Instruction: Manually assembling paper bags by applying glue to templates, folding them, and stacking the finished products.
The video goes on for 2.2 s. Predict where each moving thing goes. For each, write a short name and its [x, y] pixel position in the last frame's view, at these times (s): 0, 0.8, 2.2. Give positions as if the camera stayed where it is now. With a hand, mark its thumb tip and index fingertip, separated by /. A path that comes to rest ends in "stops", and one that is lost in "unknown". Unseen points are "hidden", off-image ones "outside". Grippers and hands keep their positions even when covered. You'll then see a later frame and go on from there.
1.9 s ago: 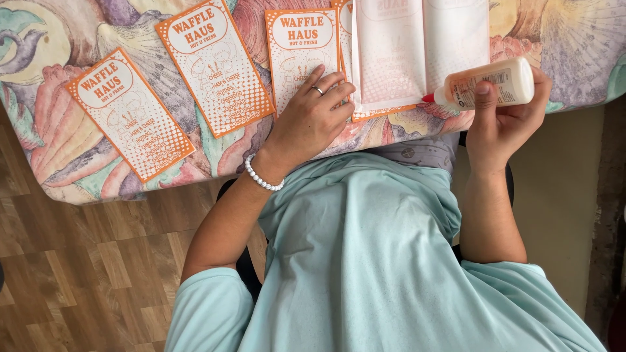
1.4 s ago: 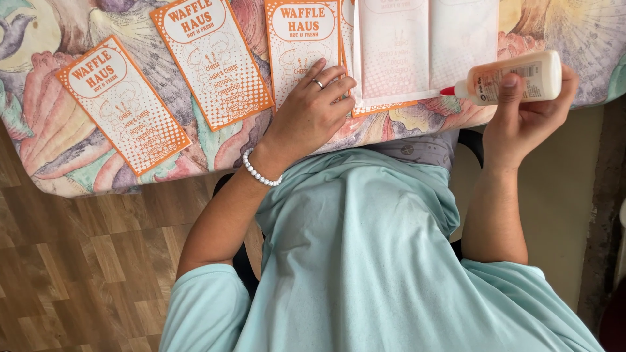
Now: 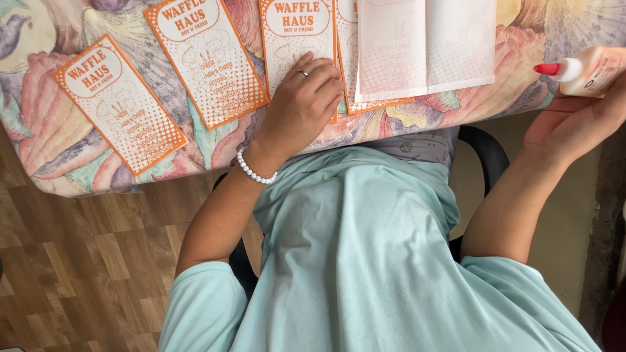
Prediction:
glue bottle with red nozzle: [593, 71] [547, 57] [414, 44]
Waffle Haus paper bag template: [425, 46] [427, 39] [399, 24]
left hand: [339, 93]/[341, 91] [364, 92]/[361, 94] [362, 96]/[357, 80]
right hand: outside/[601, 53] [577, 53]/[566, 49] [406, 40]/[432, 21]

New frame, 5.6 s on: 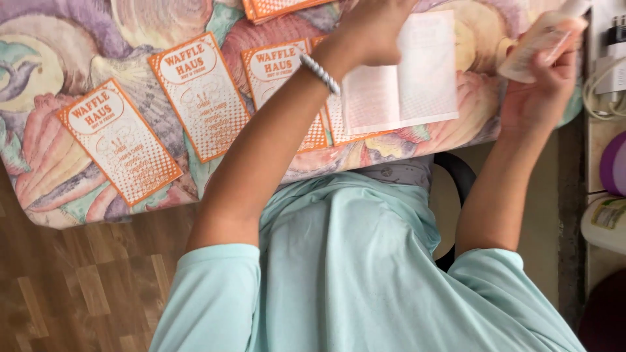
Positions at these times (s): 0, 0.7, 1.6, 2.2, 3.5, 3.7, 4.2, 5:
glue bottle with red nozzle: [541, 45] [537, 65] [531, 70] stops
Waffle Haus paper bag template: [403, 72] [401, 63] [371, 76] [401, 87] stops
left hand: [391, 56]/outside [379, 14]/outside [324, 58]/[341, 62] [327, 77]/[338, 36] [360, 123]/[379, 109] [362, 124]/[376, 110] [360, 126]/[373, 114] [327, 108]/[367, 75]
right hand: [530, 61]/[557, 26] [502, 78]/[555, 53] [573, 134]/outside [424, 84]/[419, 63] [409, 127]/[407, 119] [407, 130]/[404, 129] [409, 130]/[405, 132] [417, 139]/[387, 122]

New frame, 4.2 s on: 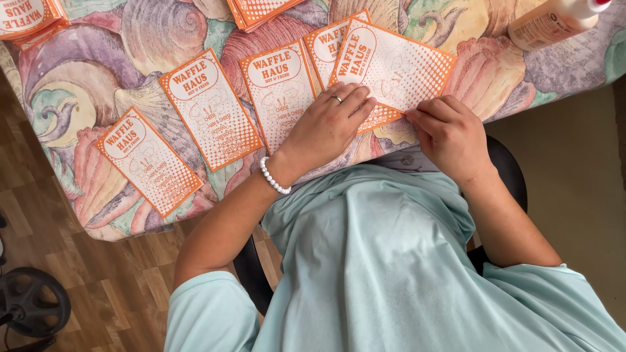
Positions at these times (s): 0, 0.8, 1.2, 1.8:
left hand: [361, 117]/[373, 102] [323, 103]/[356, 64] [348, 110]/[373, 98] [366, 124]/[393, 107]
right hand: [415, 113]/[411, 116] [426, 122]/[391, 108] [417, 118]/[394, 111] [438, 119]/[415, 102]

